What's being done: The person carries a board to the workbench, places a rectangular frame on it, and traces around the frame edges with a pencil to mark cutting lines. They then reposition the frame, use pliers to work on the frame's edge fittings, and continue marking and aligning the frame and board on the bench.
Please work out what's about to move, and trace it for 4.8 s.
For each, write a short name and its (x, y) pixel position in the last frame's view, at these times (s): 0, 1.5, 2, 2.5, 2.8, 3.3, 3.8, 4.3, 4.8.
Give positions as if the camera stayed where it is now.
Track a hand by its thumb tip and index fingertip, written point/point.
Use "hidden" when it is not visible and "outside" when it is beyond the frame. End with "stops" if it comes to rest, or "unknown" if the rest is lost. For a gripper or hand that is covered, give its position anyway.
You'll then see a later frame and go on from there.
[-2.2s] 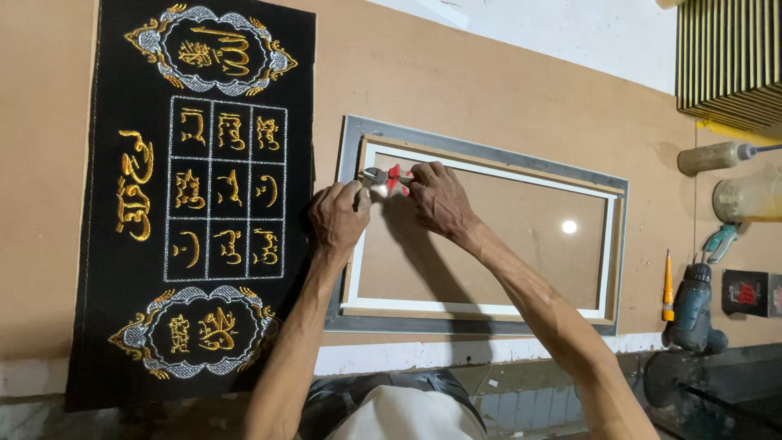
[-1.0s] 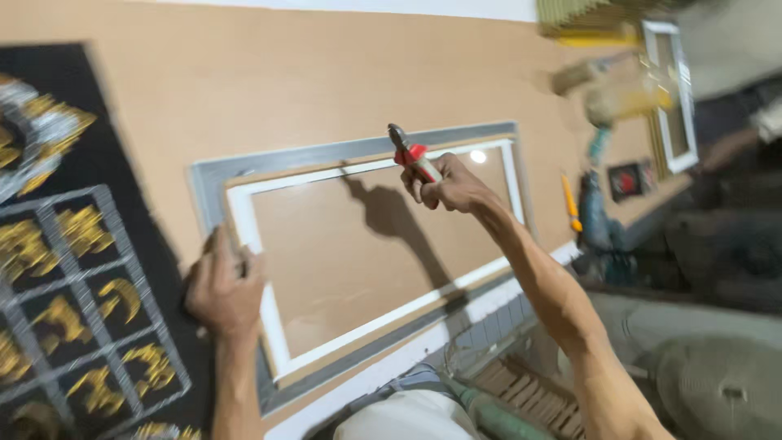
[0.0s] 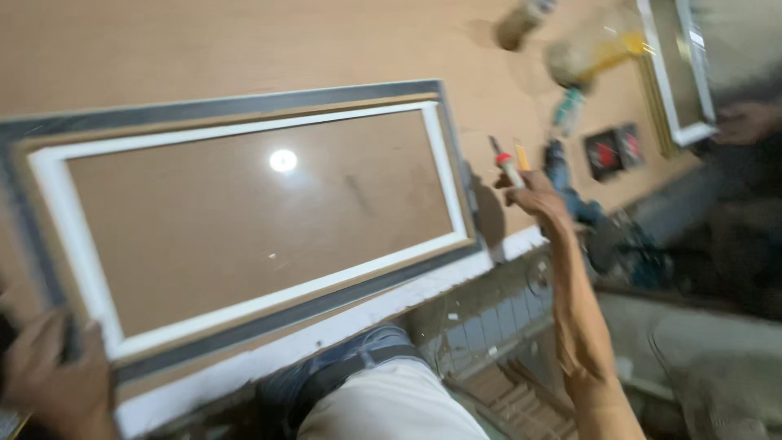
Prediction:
red-handled cutting pliers: (507, 165) (179, 212) (522, 184) (516, 185) (500, 203) (253, 341) (244, 333) stops
left hand: (95, 314)/(67, 309) (124, 307)/(100, 301) unknown
right hand: (504, 192)/(495, 181) (225, 236)/(216, 241) (511, 205)/(513, 206) (513, 206)/(512, 207) (489, 233)/(486, 223) (281, 370)/(275, 352) (267, 363)/(268, 349) (262, 362)/(249, 346) (259, 368)/(271, 358)

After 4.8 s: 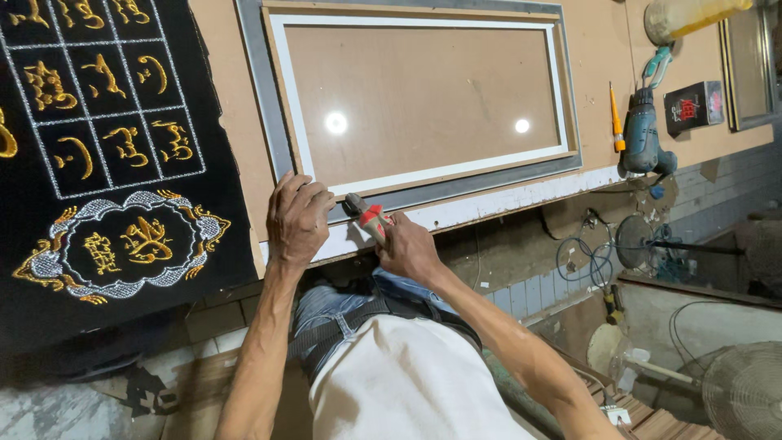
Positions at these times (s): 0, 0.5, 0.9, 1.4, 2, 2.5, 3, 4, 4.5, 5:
red-handled cutting pliers: (369, 216) (366, 217) (531, 182) (605, 144) (606, 145) (554, 184) (451, 203) (450, 206) (474, 194) (604, 145)
left hand: (329, 201)/(329, 195) (329, 204)/(328, 198) (312, 219)/(337, 203) (288, 229)/(292, 212) (296, 219)/(306, 204) (357, 216)/(358, 200) (410, 195)/(411, 180) (406, 193)/(410, 183) (407, 193)/(408, 183) (492, 192)/(497, 176)
right hand: (379, 247)/(388, 241) (372, 252)/(377, 247) (516, 211)/(513, 207) (600, 160)/(603, 160) (594, 154)/(608, 154) (549, 216)/(542, 194) (461, 236)/(464, 218) (453, 231)/(462, 218) (475, 237)/(470, 228) (590, 160)/(599, 155)

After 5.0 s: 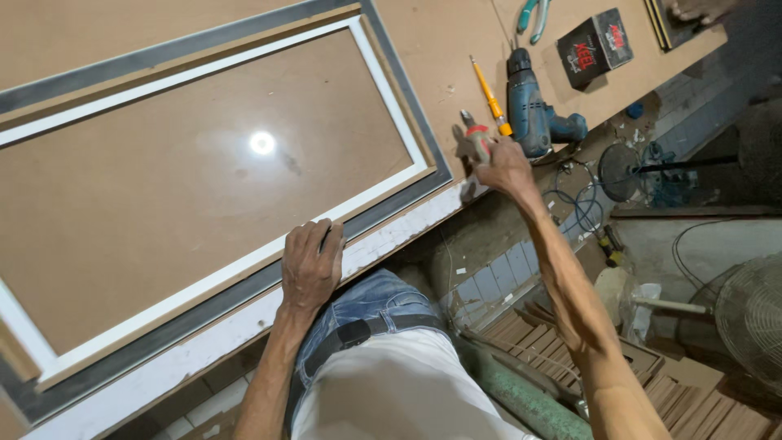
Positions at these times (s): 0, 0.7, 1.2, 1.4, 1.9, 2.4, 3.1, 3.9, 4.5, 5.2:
red-handled cutting pliers: (478, 136) (478, 144) (406, 220) (408, 218) (399, 231) (475, 148) (461, 119) stops
yellow screwdriver: (490, 97) (490, 97) (490, 97) (490, 97) (490, 97) (490, 97) (490, 97) (483, 89) (435, 147) (432, 127)
left hand: (341, 243)/(337, 226) (355, 227)/(360, 209) (362, 221)/(361, 207) (360, 223)/(362, 207) (358, 228)/(363, 210) (371, 224)/(365, 209) (379, 211)/(374, 202) (415, 173)/(400, 180) (403, 179)/(392, 188) (407, 176)/(398, 186)
right hand: (466, 157)/(478, 146) (484, 183)/(481, 160) (424, 254)/(418, 226) (425, 257)/(422, 228) (414, 271)/(411, 271) (474, 182)/(473, 176) (455, 153)/(464, 139) (505, 98)/(491, 90) (450, 152)/(443, 145) (451, 130)/(436, 129)

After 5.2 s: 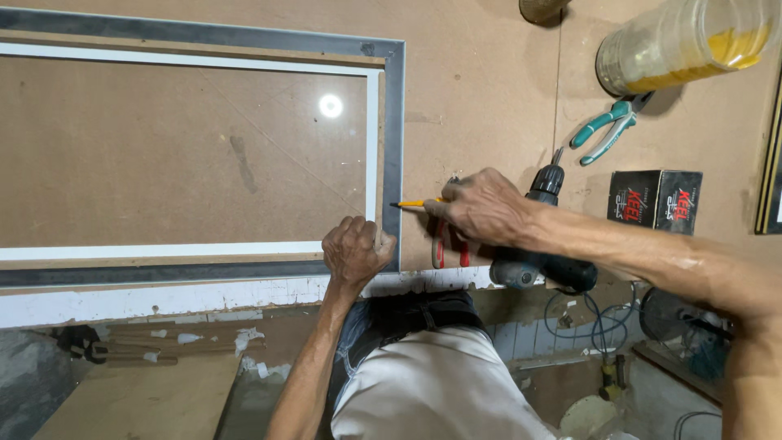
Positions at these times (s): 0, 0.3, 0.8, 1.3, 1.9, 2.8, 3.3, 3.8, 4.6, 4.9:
yellow screwdriver: (425, 203) (409, 195) (407, 191) (405, 170) (409, 143) (411, 126) (425, 129) (422, 125) (470, 192) (403, 281)
left hand: (385, 235)/(369, 240) (384, 237)/(369, 242) (380, 232)/(367, 241) (382, 236)/(369, 250) (382, 235)/(369, 246) (381, 235)/(370, 248) (376, 235)/(367, 243) (375, 236)/(368, 246) (372, 224)/(355, 216) (303, 253)/(292, 245)
right hand: (442, 217)/(431, 206) (432, 199)/(415, 189) (433, 190)/(416, 183) (431, 163)/(422, 161) (428, 145)/(427, 137) (430, 129)/(419, 122) (451, 132)/(436, 127) (446, 133)/(436, 118) (487, 221)/(484, 202) (421, 296)/(415, 279)

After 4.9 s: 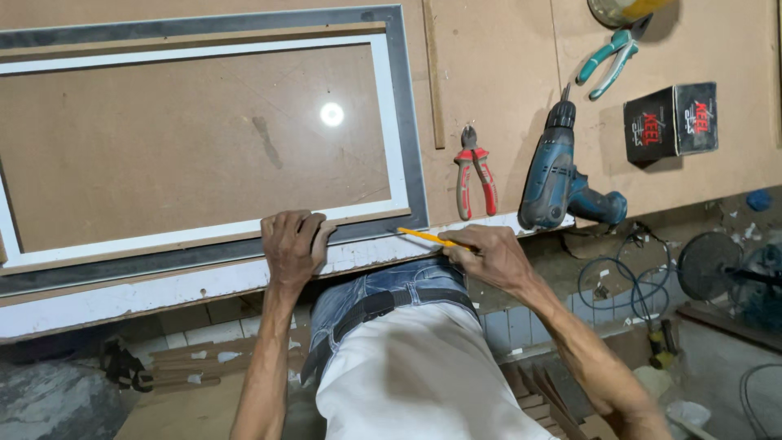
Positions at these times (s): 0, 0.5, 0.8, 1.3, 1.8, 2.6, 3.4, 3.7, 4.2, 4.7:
yellow screwdriver: (433, 238) (418, 226) (439, 222) (421, 227) (416, 229) (415, 235) (408, 229) (429, 240) (399, 231) (405, 247)
left hand: (332, 228)/(321, 220) (355, 226)/(340, 220) (356, 226)/(340, 227) (353, 225)/(341, 222) (348, 226)/(341, 223) (349, 226)/(344, 221) (342, 225)/(342, 217) (356, 225)/(343, 223) (346, 222)/(339, 215) (346, 224)/(341, 218)
right hand: (453, 250)/(444, 236) (448, 250)/(425, 227) (466, 225)/(450, 216) (462, 253)/(428, 226) (458, 254)/(423, 229) (450, 256)/(424, 234) (450, 252)/(424, 232) (457, 254)/(444, 240) (431, 253)/(413, 236) (424, 272)/(419, 257)

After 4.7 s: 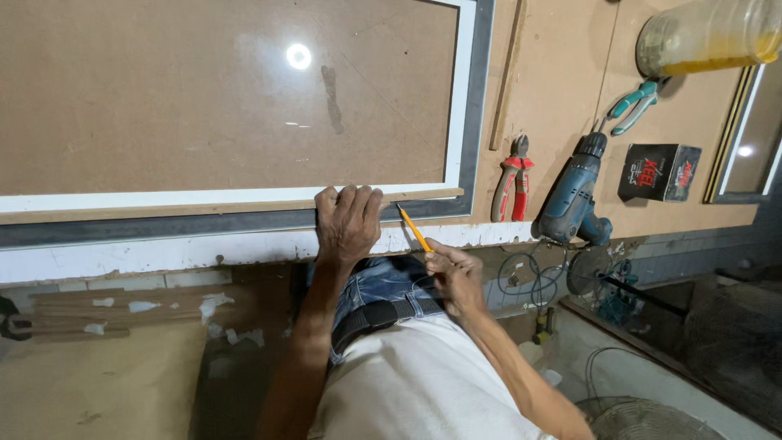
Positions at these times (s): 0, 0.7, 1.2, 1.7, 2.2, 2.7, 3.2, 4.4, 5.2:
yellow screwdriver: (415, 231) (356, 221) (356, 210) (352, 224) (333, 222) (337, 228) (315, 225) (185, 219) (169, 235)
left hand: (375, 200)/(373, 194) (181, 209)/(107, 172) (140, 211)/outside (174, 221)/(74, 177) (259, 210)/(239, 200) (267, 214)/(243, 206) (249, 214)/(228, 192) (77, 217)/(43, 201) (87, 216)/(56, 208)
right hand: (432, 259)/(427, 243) (394, 244)/(373, 225) (394, 232)/(372, 212) (378, 253)/(367, 228) (376, 256)/(337, 221) (370, 247)/(354, 236) (352, 254)/(330, 230) (230, 241)/(192, 219) (218, 274)/(186, 242)

